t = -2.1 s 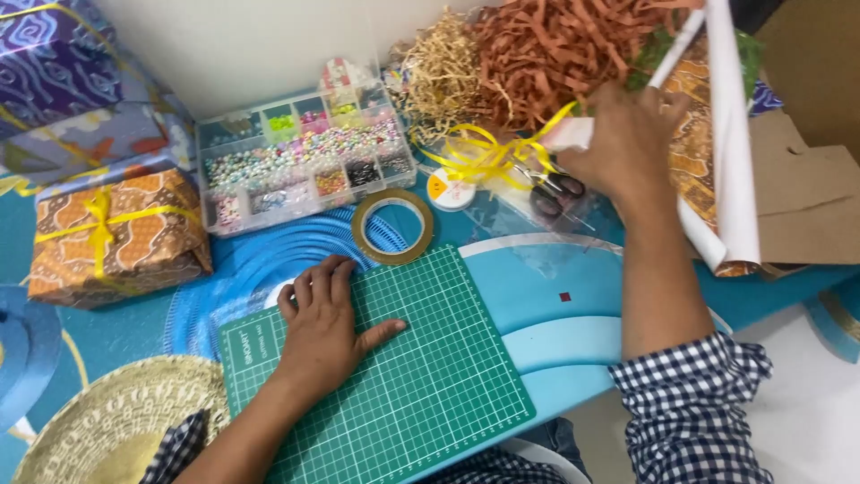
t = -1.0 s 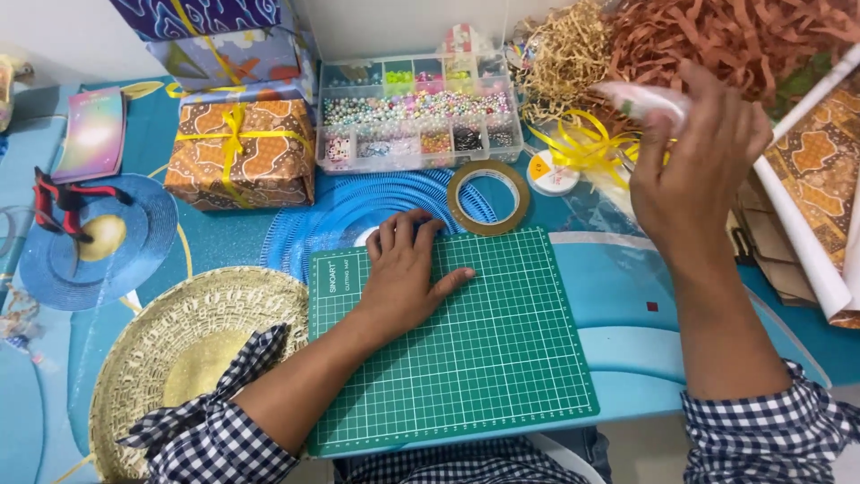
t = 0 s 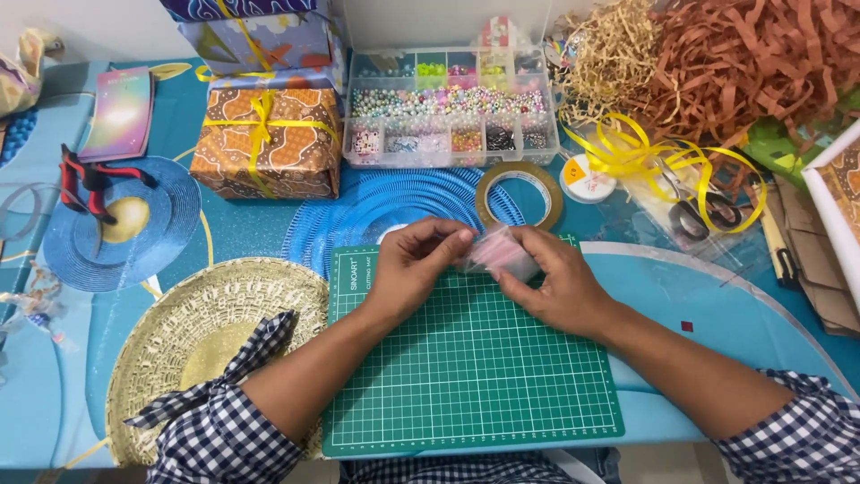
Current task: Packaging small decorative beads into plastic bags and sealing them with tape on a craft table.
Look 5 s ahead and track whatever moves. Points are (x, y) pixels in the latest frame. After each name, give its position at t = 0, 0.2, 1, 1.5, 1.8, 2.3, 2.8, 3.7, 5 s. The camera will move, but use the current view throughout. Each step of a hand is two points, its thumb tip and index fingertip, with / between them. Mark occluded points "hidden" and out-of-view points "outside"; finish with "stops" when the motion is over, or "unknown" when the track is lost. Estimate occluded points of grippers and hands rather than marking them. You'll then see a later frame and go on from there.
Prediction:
pack of small zip bags with pink stripes: (499, 253) (501, 255) (469, 249) (472, 275) (479, 278) (479, 274) (482, 255) (479, 247) (476, 242)
left hand: (474, 235)/(474, 231) (478, 252)/(479, 236) (453, 226)/(457, 229) (463, 255)/(469, 253) (466, 255)/(467, 259) (464, 251)/(466, 259) (452, 236)/(460, 237) (448, 238)/(454, 225) (449, 233)/(446, 236)
right hand: (498, 277)/(497, 241) (495, 278)/(493, 218) (478, 242)/(483, 206) (475, 255)/(472, 253) (474, 252)/(476, 254) (481, 251)/(479, 256) (466, 280)/(486, 230) (472, 265)/(474, 222) (472, 261)/(478, 215)

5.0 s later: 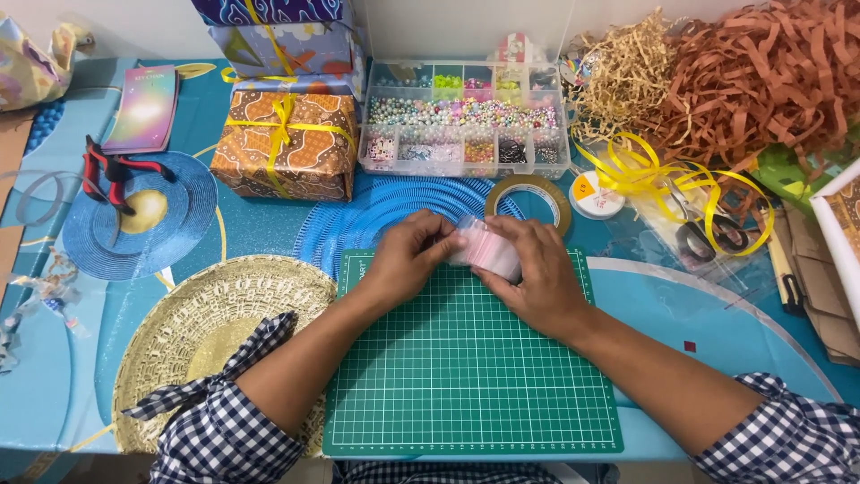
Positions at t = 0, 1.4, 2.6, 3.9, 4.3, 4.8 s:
pack of small zip bags with pink stripes: (485, 250) (483, 264) (475, 269) stops
small clear zip bag: hidden (443, 201) (414, 200) (422, 206) stops
left hand: (459, 240)/(456, 243) (424, 191)/(402, 158) (419, 188)/(415, 182) (417, 198)/(420, 201) (416, 200)/(419, 205) (417, 201)/(423, 207)
right hand: (480, 269)/(489, 224) (462, 287)/(480, 225) (420, 197)/(417, 188) (428, 194)/(424, 195) (423, 199)/(424, 199) (424, 201)/(423, 202)

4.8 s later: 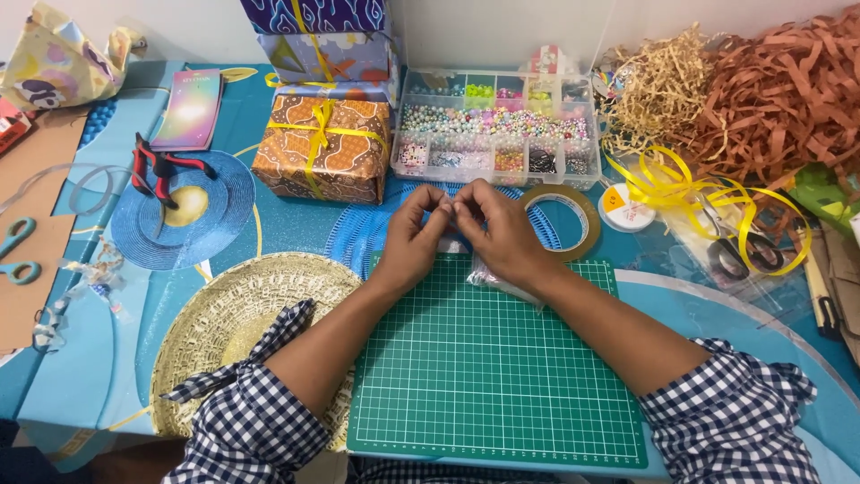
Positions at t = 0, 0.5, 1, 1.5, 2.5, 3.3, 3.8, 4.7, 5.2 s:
small clear zip bag: (451, 215) (450, 213) (452, 210) (448, 206) (451, 199) (473, 180) (454, 151) stops
left hand: (448, 207)/(453, 213) (446, 212)/(445, 215) (466, 218)/(456, 176) (456, 210)/(445, 180) (456, 205)/(449, 180) (461, 203)/(448, 178) (461, 185)/(448, 157) (457, 176)/(440, 146) (454, 172)/(437, 149)
right hand: (455, 207)/(453, 208) (454, 211)/(448, 207) (459, 207)/(452, 199) (460, 202)/(443, 196) (455, 205)/(445, 201) (481, 177)/(482, 164) (436, 81)/(430, 84) (440, 104)/(436, 102) (435, 93)/(432, 90)

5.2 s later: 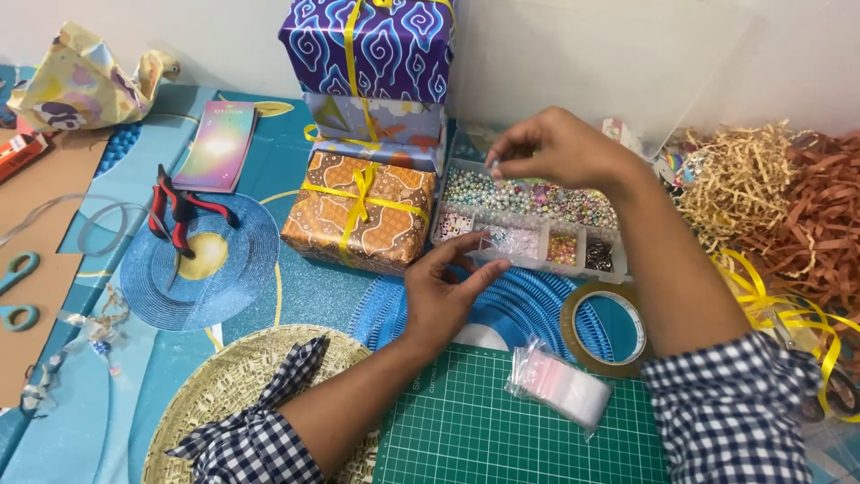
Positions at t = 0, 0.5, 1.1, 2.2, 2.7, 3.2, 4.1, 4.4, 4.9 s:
small blue bead: (496, 171) (491, 241) hidden hidden hidden hidden hidden hidden hidden
left hand: (505, 267)/(487, 236) (498, 272)/(481, 244) (501, 272)/(483, 239) (500, 267)/(485, 235) (499, 268)/(485, 238) (498, 269)/(485, 238) (493, 264)/(481, 236) (481, 250)/(483, 225) (470, 247)/(479, 227)
right hand: (492, 177)/(487, 169) (493, 243)/(480, 235) (497, 240)/(484, 242) (466, 159)/(460, 153) (465, 160)/(459, 161) (470, 160)/(465, 160) (487, 248)/(477, 237) (478, 229)/(476, 226) (488, 229)/(477, 234)

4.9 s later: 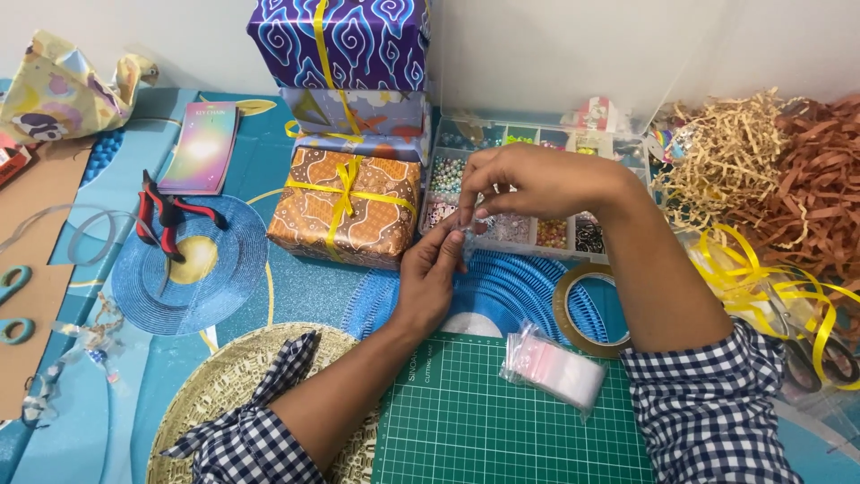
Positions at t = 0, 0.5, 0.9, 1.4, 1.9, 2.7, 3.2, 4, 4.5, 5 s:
small clear zip bag: (489, 229) (495, 227) (498, 228) (493, 228) (495, 231) (485, 241) (492, 239) (500, 242) (486, 259) (482, 252)
left hand: (459, 233)/(468, 213) (488, 251)/(476, 214) (488, 257)/(474, 225) (479, 241)/(474, 207) (485, 250)/(475, 214) (488, 254)/(473, 226) (481, 249)/(479, 224) (476, 250)/(479, 226) (468, 240)/(471, 242) (475, 249)/(466, 231)
right hand: (473, 214)/(463, 220) (497, 125)/(488, 131) (489, 139)/(487, 141) (485, 146)/(481, 144) (479, 204)/(474, 201) (475, 230)/(461, 228) (481, 230)/(456, 221) (506, 227)/(504, 225) (486, 253)/(483, 243) (483, 256)/(483, 246)

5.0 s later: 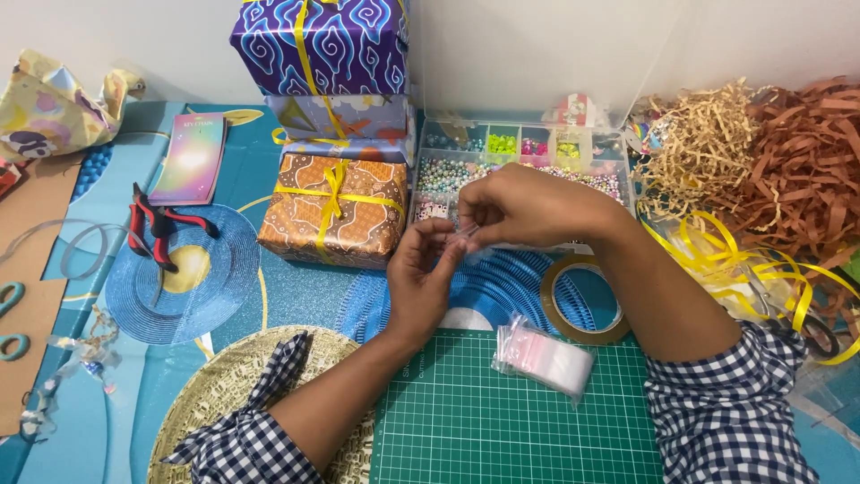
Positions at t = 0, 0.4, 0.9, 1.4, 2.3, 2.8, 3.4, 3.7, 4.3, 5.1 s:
pack of small zip bags with pink stripes: (544, 358) (544, 358) (544, 358) (544, 358) (537, 362) (532, 337) (519, 336) (518, 324) (520, 325) (526, 335)
small clear zip bag: (469, 245) (469, 245) (469, 246) (480, 257) (489, 271) (396, 334) (359, 337) (342, 338) stops
left hand: (463, 243)/(454, 227) (460, 236)/(456, 239) (468, 247)/(462, 248) (473, 253)/(466, 258) (477, 257)/(472, 243) (390, 316)/(392, 303) (402, 296)/(398, 289) (500, 279)/(501, 275) (450, 275)/(459, 276) (505, 310)/(508, 300)
right hand: (470, 250)/(470, 240) (475, 230)/(474, 233) (471, 241)/(470, 244) (479, 243)/(481, 253) (521, 370)/(550, 322) (524, 354)/(536, 318) (504, 347)/(517, 307) (510, 342)/(532, 309) (507, 341)/(528, 307) (534, 295)/(546, 269)

